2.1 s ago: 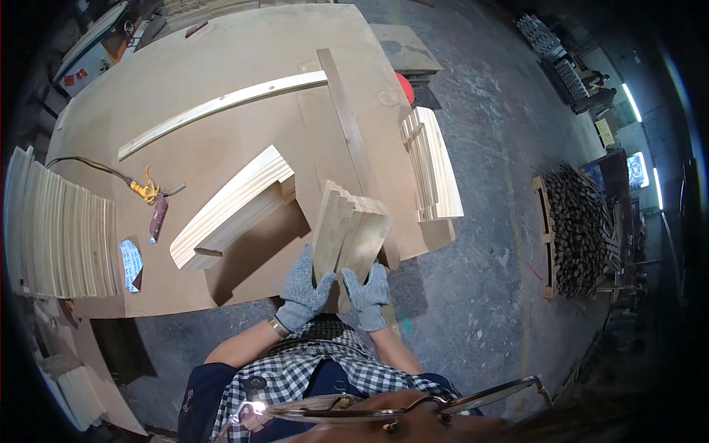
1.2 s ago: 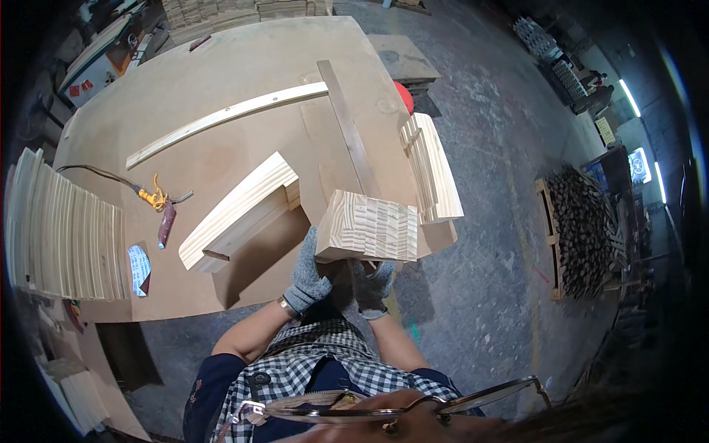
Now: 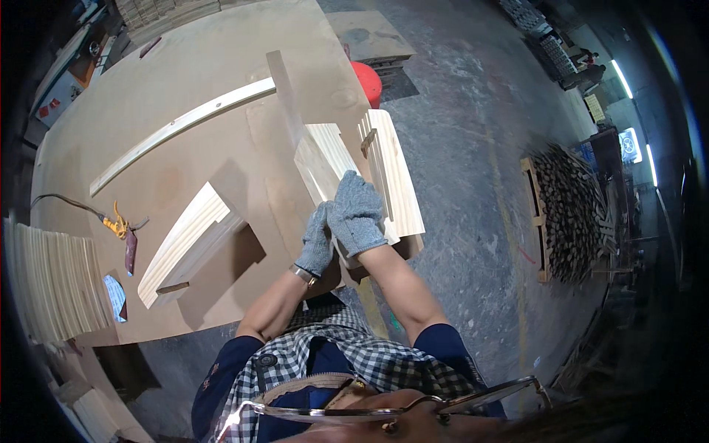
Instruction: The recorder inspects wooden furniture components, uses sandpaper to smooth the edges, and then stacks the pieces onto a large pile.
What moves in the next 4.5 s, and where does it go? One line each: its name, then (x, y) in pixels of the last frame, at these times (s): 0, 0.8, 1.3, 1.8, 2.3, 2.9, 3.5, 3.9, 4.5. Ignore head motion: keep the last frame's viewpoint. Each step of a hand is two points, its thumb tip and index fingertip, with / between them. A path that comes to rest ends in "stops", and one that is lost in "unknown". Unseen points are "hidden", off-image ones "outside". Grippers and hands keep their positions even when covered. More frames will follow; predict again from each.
bundle of notched wooden boards: (338, 183) (348, 175) (350, 181) (350, 191) (350, 191) (357, 193) (360, 192) (365, 193) (352, 191)
left hand: (334, 215)/(335, 205) (354, 211)/(356, 197) (353, 215)/(354, 208) (343, 208)/(356, 208) (348, 212)/(357, 213) (353, 212)/(365, 215) (317, 160)/(311, 149) (322, 129)/(332, 135) (316, 127)/(328, 134)
right hand: (329, 201)/(349, 186) (337, 199)/(353, 190) (347, 200)/(366, 189) (406, 180)/(415, 176) (408, 183)/(394, 194) (408, 186)/(389, 190) (418, 254)/(415, 254) (373, 272)/(370, 261) (362, 272)/(363, 266)

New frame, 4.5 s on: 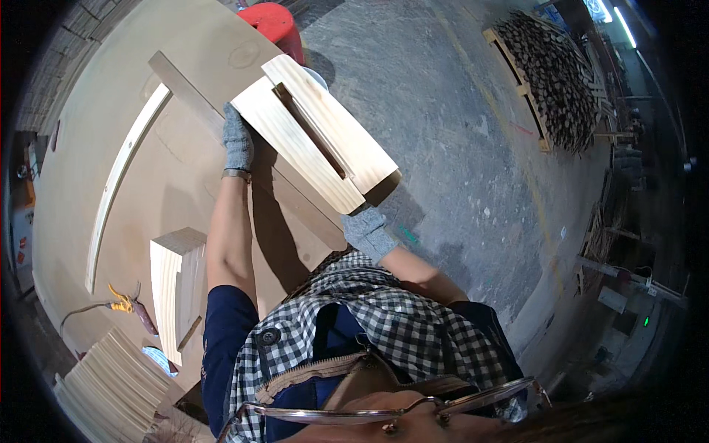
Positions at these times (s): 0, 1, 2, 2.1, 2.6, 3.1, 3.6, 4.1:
bundle of notched wooden boards: (297, 146) (291, 144) (285, 138) (296, 137) (295, 140) (303, 136) (310, 128) (271, 161)
left hand: (226, 103)/(245, 98) (224, 101)/(243, 98) (281, 149)/(291, 138) (288, 146)/(298, 135) (278, 152)/(302, 134) (287, 133)/(279, 127) (299, 128)/(278, 126) (209, 341)/(193, 331)
right hand: (347, 222)/(346, 215) (342, 216)/(339, 205) (365, 114)/(352, 120) (362, 115)/(352, 130) (363, 110)/(348, 128) (309, 88)/(317, 72) (333, 69)/(338, 66) (262, 179)/(260, 163)

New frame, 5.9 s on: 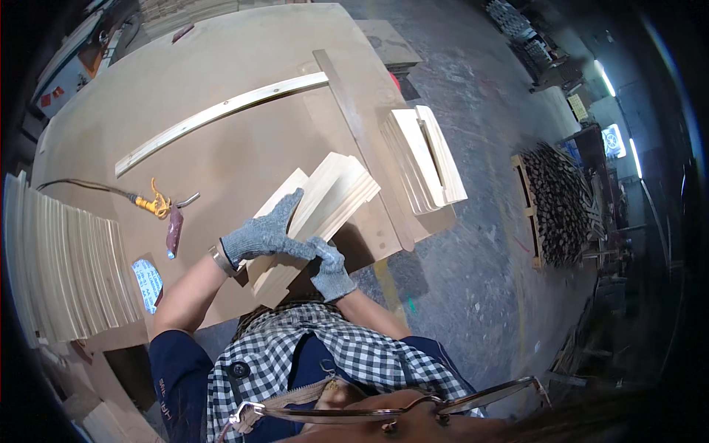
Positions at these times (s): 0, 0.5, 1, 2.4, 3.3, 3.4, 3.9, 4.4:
bundle of notched wooden boards: (316, 221) (353, 238) (406, 236) (455, 153) (454, 156) stops
left hand: (307, 256)/(296, 194) (344, 267)/(349, 214) (388, 257)/(415, 215) (437, 77)/(434, 101) (436, 84)/(433, 97) (437, 85)/(434, 97) (427, 92)/(422, 94) (428, 89)/(415, 95)
right hand: (303, 266)/(303, 239) (426, 240)/(423, 218) (468, 269)/(443, 222) (491, 205)/(472, 207) (488, 206)/(465, 205) (487, 206)/(464, 206) (492, 212)/(466, 207) (494, 212)/(476, 208)

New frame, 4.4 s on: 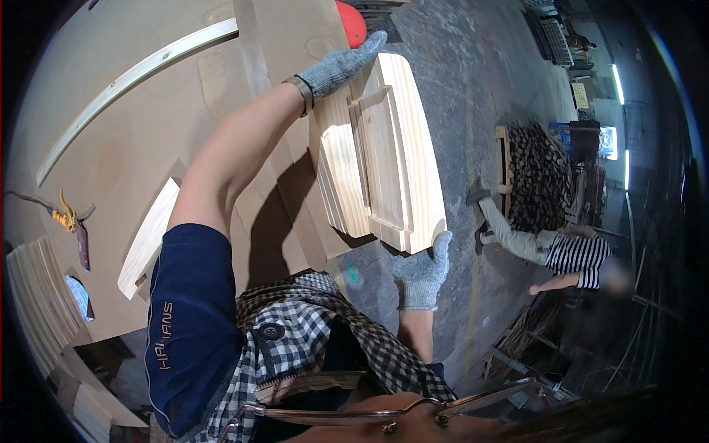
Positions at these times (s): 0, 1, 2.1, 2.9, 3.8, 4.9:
bundle of notched wooden boards: (401, 153) (402, 154) (404, 151) (405, 152) (401, 147) (372, 190)
left hand: (383, 44)/(372, 48) (370, 55)/(375, 40) (365, 58)/(363, 50) (364, 54)/(359, 50) (410, 203)/(395, 163) (145, 262)/(121, 254)
right hand: (447, 233)/(426, 214) (444, 228)/(427, 211) (454, 215)/(428, 192) (452, 218)/(431, 188) (433, 190)/(431, 179) (261, 255)/(256, 236)

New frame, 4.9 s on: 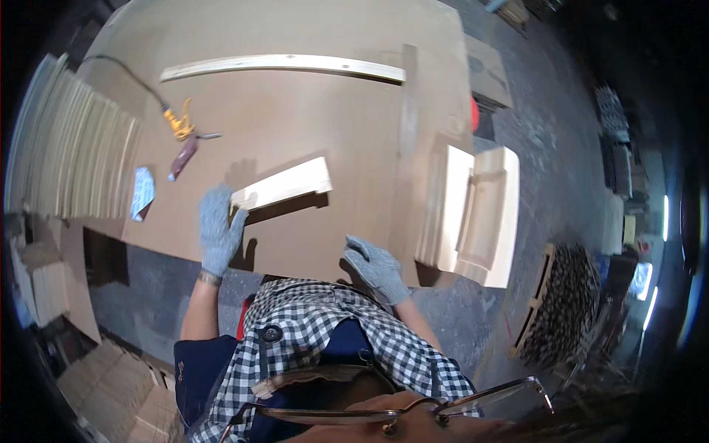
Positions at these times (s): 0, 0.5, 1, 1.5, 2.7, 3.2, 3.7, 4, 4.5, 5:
small bundle of notched wooden boards: (282, 186) (284, 195) (291, 199) (297, 204) (167, 289) (170, 295) (209, 291) (221, 268) (218, 267) (212, 242)
blue-backed sandpaper piece: (142, 193) (142, 193) (142, 193) (142, 193) (142, 193) (144, 178) (229, 244) (286, 193) (276, 201) (224, 258)
left hand: (243, 213)/(225, 192) (278, 197)/(281, 193) (291, 208)/(278, 195) (295, 221)/(289, 191) (170, 290)/(182, 282) (182, 302)/(191, 289) (231, 270)/(240, 269) (239, 275)/(244, 276) (234, 273)/(241, 273) (222, 238)/(234, 238)
right hand: (356, 258)/(358, 242) (288, 211)/(286, 216) (276, 230)/(288, 214) (285, 235)/(286, 224) (197, 178)/(204, 157) (168, 158)/(174, 153) (238, 207)/(251, 204) (302, 168)/(314, 172) (286, 172)/(301, 178) (236, 224)/(247, 223)

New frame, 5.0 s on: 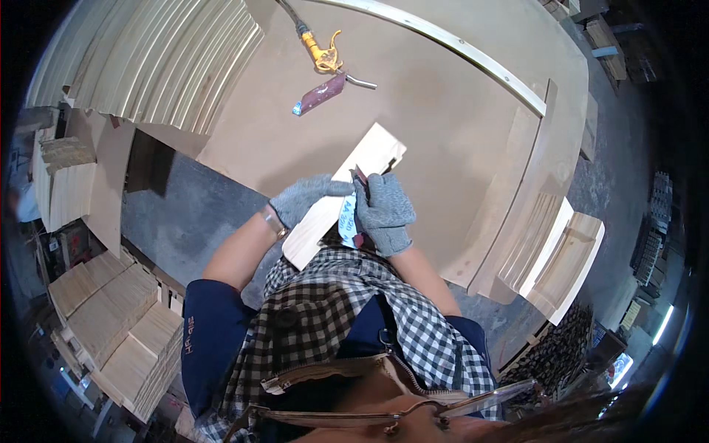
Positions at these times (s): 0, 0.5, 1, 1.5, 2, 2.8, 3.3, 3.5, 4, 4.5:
small bundle of notched wooden boards: (345, 194) (409, 137) (426, 107) (397, 80) (394, 111) (388, 111) (383, 114) (377, 120) (372, 126) (371, 133)
blue-backed sandpaper piece: (351, 214) (398, 200) (418, 198) (424, 218) (434, 218) (383, 227) (366, 218) (373, 227) (383, 241) (383, 232)
left hand: (348, 190)/(352, 192) (416, 135)/(412, 134) (431, 115)/(428, 103) (395, 68)/(400, 64) (394, 90)/(396, 85) (369, 85)/(396, 88) (358, 84)/(396, 94) (352, 86)/(386, 102) (337, 93)/(385, 105) (347, 103)/(404, 125)
right hand: (364, 180)/(374, 183) (418, 162)/(417, 168) (434, 174)/(443, 181) (439, 195)/(447, 202) (455, 195)/(453, 200) (384, 222)/(397, 212) (375, 213)/(385, 199) (374, 212)/(388, 203) (391, 187)/(385, 182) (388, 181)/(386, 183)

